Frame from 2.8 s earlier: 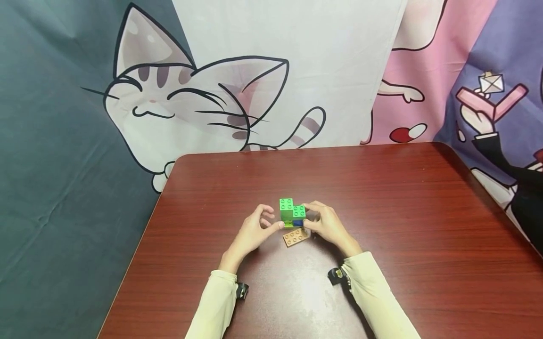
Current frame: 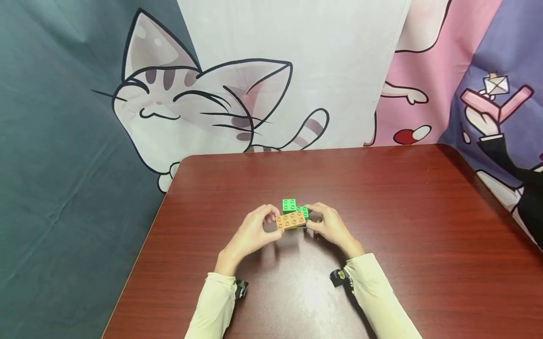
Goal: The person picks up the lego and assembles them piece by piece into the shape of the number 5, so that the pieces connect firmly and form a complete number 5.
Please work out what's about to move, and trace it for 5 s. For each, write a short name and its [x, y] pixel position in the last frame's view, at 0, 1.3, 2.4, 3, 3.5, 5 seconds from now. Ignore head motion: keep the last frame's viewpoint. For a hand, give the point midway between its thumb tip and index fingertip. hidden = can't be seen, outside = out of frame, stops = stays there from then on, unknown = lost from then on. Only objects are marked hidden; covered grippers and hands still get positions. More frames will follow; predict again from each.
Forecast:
tan flat lego plate: [291, 220] [295, 200] stops
left hand: [280, 227] [285, 205] stops

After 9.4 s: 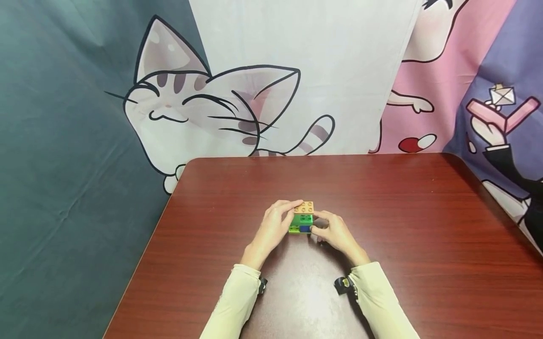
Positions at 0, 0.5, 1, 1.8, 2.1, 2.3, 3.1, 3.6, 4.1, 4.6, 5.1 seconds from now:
tan flat lego plate: [305, 207] [304, 207] [305, 207] [304, 208] [303, 209] [302, 209] [300, 206] [300, 198] [299, 196] [300, 194] [301, 190]
green and blue lego assembly: [302, 222] [302, 222] [302, 222] [302, 222] [302, 222] [302, 223] [300, 221] [299, 217] [299, 216] [299, 214] [300, 210]
left hand: [298, 206] [297, 206] [298, 206] [298, 207] [299, 207] [299, 209] [287, 221] [287, 216] [287, 213] [290, 211] [291, 208]
right hand: [310, 222] [310, 219] [310, 220] [313, 221] [312, 222] [311, 222] [311, 222] [312, 216] [310, 215] [311, 214] [310, 210]

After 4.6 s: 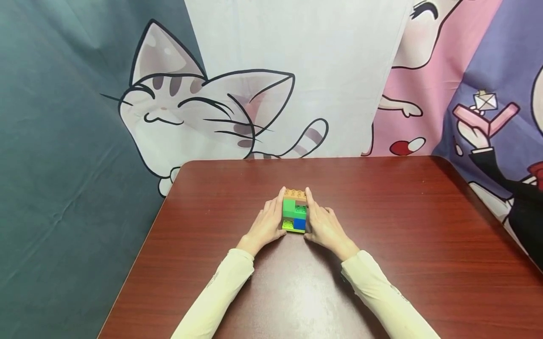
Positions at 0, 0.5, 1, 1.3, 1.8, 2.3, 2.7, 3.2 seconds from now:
tan flat lego plate: [295, 195] [296, 191] [296, 191] [297, 194] [297, 202] [297, 207] stops
green and blue lego assembly: [294, 215] [295, 212] [296, 213] [297, 215] [296, 222] [298, 226] stops
left hand: [285, 212] [286, 210] [287, 211] [288, 215] [289, 226] [290, 231] [291, 233] [288, 220]
right hand: [306, 215] [305, 211] [304, 212] [305, 215] [306, 222] [306, 226] stops

